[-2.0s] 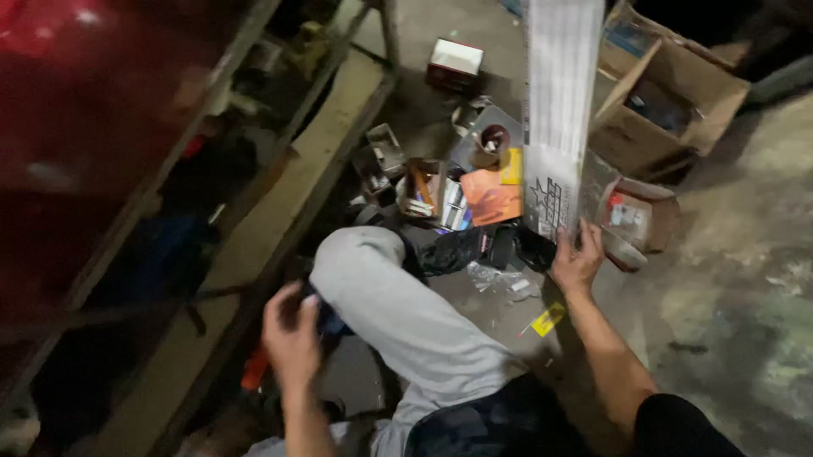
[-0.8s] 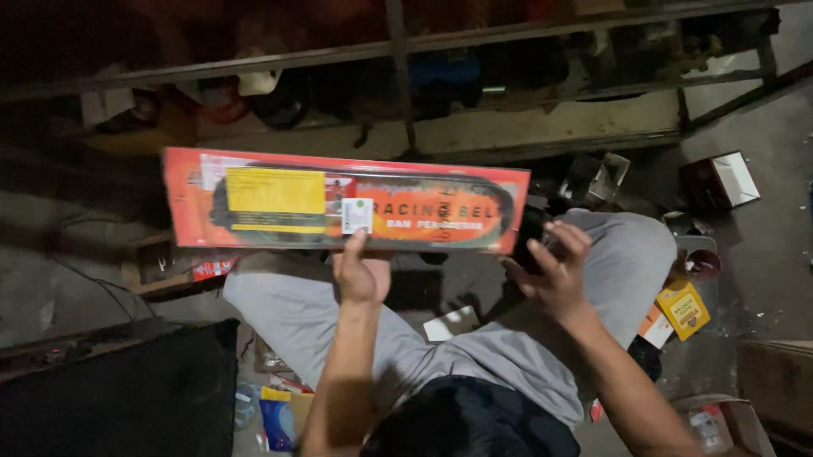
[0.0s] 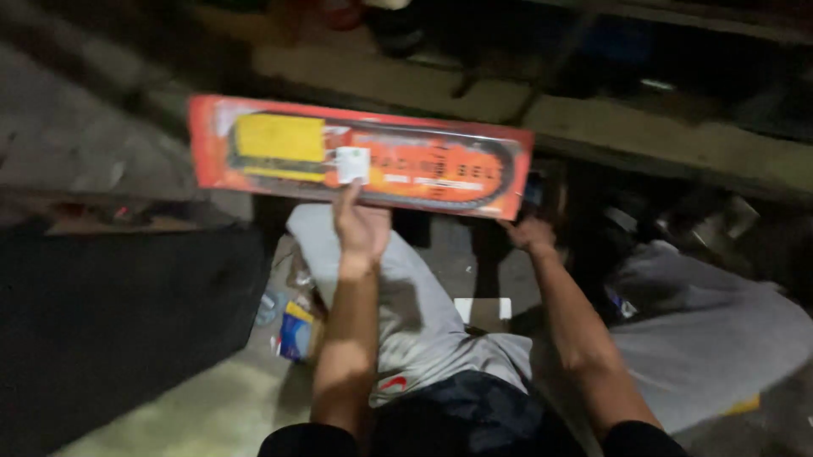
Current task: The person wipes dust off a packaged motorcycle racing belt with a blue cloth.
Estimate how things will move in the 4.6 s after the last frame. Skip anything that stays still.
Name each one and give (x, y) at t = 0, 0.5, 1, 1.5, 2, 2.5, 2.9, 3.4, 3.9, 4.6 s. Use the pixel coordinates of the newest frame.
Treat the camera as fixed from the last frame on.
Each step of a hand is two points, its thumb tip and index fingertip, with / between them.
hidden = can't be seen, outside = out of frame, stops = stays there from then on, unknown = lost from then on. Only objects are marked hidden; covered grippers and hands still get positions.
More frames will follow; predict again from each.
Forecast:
orange packaged racing belt: (358, 157) (365, 159) (360, 161) (375, 154) (378, 148) (413, 168) (410, 169) (427, 164) (428, 161) (389, 151)
blue cloth: (533, 193) (548, 190) (578, 183) (443, 155) (481, 189) (462, 189) (490, 256) (485, 260) (460, 193) (483, 226)
left hand: (355, 188)/(354, 157) (367, 186)/(351, 159) (374, 186)/(360, 159) (405, 191)/(396, 165) (401, 189)/(393, 165) (437, 212)/(440, 193) (405, 187)/(424, 173) (404, 186)/(441, 182) (416, 198)/(438, 172) (383, 193)/(407, 155)
right hand: (498, 221)/(523, 223) (536, 204)/(542, 188) (613, 200)/(580, 165) (402, 211)/(405, 170) (480, 182)/(483, 162) (459, 185)/(461, 160) (486, 252)/(489, 229) (485, 243)/(484, 221) (446, 237)/(442, 205) (487, 246)/(483, 218)

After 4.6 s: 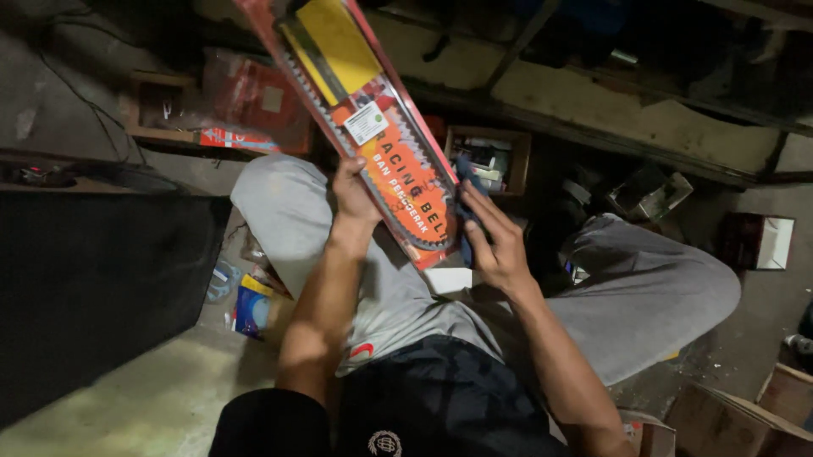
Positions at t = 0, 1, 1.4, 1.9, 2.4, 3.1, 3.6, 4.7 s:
orange packaged racing belt: (368, 117) (399, 135) (435, 157) (450, 174) (481, 182) (472, 206) (470, 212) (478, 215)
blue cloth: (466, 203) (488, 257) (491, 229) (500, 224) (525, 213) (535, 186) (527, 139) (555, 148)
left hand: (361, 163)/(388, 122) (369, 177)/(411, 139) (400, 199)/(438, 156) (416, 221)/(439, 176) (436, 236)/(459, 198) (463, 228)/(460, 196) (467, 241)/(464, 214) (475, 241)/(466, 222)
right hand: (470, 224)/(466, 195) (479, 257)/(487, 237) (484, 224)/(494, 205) (495, 215)/(505, 200) (522, 205)/(535, 190) (535, 175)/(547, 161) (503, 168)/(505, 144) (550, 137)/(561, 117)

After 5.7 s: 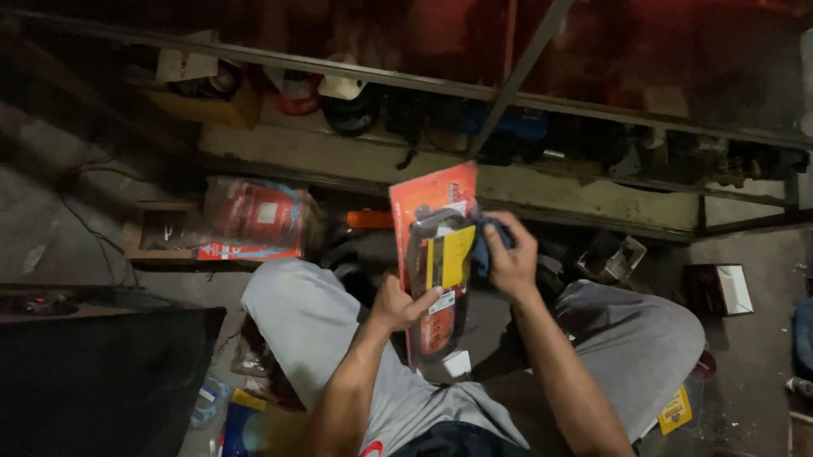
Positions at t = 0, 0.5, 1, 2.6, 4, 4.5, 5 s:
orange packaged racing belt: (440, 273) (422, 261) (408, 250) (363, 236) (530, 246) (525, 244) (522, 244)
blue cloth: (488, 241) (465, 247) (464, 256) (425, 336) (546, 283) (540, 282) (537, 282)
left hand: (437, 291)/(438, 276) (429, 281)/(431, 267) (412, 261)/(413, 250) (341, 247)/(344, 230) unknown
right hand: (487, 227)/(485, 219) (461, 235)/(459, 226) (460, 245)/(456, 237) (448, 304)/(431, 304) (556, 253)/(552, 242) (549, 251)/(544, 241) (547, 252)/(542, 243)

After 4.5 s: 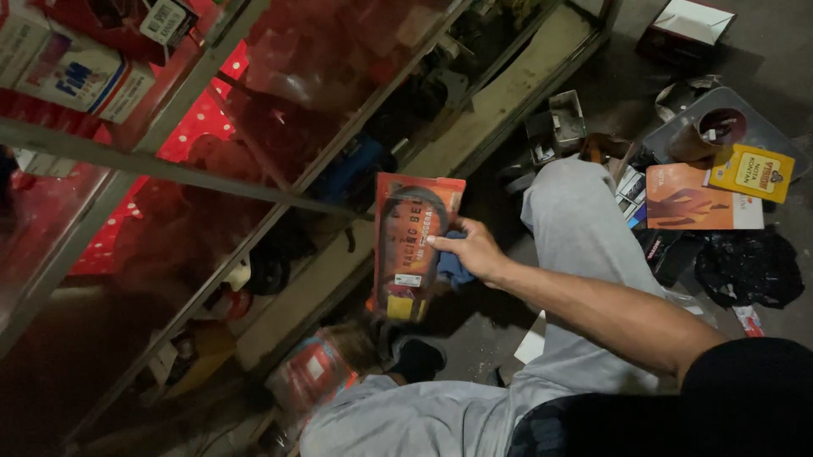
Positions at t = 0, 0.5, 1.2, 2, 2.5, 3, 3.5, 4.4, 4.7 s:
orange packaged racing belt: (412, 254) (411, 256) (417, 241) (409, 289) (390, 285) (359, 286) (362, 283) (382, 299) (368, 297)
blue cloth: (455, 264) (453, 266) (459, 262) (459, 264) (394, 226) (423, 221) (398, 223) (352, 227) (381, 254)
right hand: (431, 241)/(429, 231) (430, 243)/(430, 233) (439, 233)/(438, 221) (431, 243)/(425, 223) (392, 233)/(374, 219) (428, 172)/(398, 188) (401, 161)/(367, 171) (350, 236)/(334, 210) (369, 258)/(366, 246)

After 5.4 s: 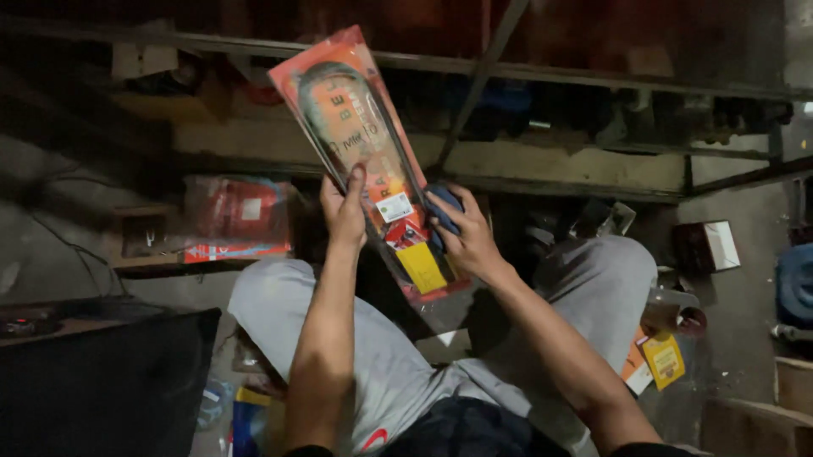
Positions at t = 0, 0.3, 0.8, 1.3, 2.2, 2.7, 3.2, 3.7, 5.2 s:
orange packaged racing belt: (379, 180) (362, 175) (344, 169) (340, 170) (341, 163) (343, 164) (349, 163) (334, 169) (355, 168)
blue cloth: (442, 211) (428, 197) (459, 237) (457, 222) (484, 224) (485, 216) (481, 199) (459, 222) (480, 224)
left hand: (360, 173)/(353, 163) (339, 171)/(331, 153) (314, 164)/(311, 153) (311, 166)/(305, 154) (380, 189)/(381, 181) (376, 189)/(374, 181) (383, 186)/(376, 172) (372, 185)/(374, 173) (388, 194)/(388, 180)
right hand: (437, 225)/(430, 199) (422, 218)/(413, 185) (452, 243)/(442, 222) (452, 226)/(442, 207) (468, 223)/(472, 206) (477, 221)/(480, 197) (469, 228)/(463, 203) (463, 244)/(449, 217) (478, 240)/(473, 217)

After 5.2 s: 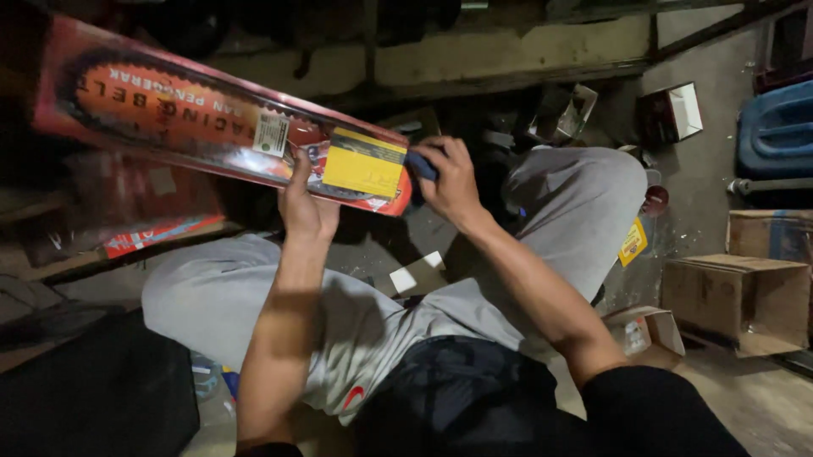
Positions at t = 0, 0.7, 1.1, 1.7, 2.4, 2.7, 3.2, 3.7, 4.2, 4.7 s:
orange packaged racing belt: (248, 127) (273, 129) (282, 131) (289, 123) (255, 133) (341, 159) (439, 164) (444, 152) stops
blue cloth: (423, 165) (431, 182) (440, 171) (448, 176) (426, 215) (408, 246) (454, 231) (464, 216) (465, 214) (473, 215)
left hand: (301, 152)/(299, 131) (317, 156)/(321, 139) (321, 159)/(329, 145) (326, 159)/(327, 144) (296, 156)/(307, 138) (354, 182)/(371, 159) (432, 220)/(436, 208) (165, 264)/(173, 258) (223, 245)/(224, 240) (173, 215)/(163, 208)
right hand: (424, 184)/(413, 159) (433, 192)/(424, 173) (440, 190)/(432, 170) (450, 189)/(439, 163) (409, 219)/(417, 203) (404, 230)/(408, 205) (472, 199)/(476, 180) (474, 183)/(476, 170) stops

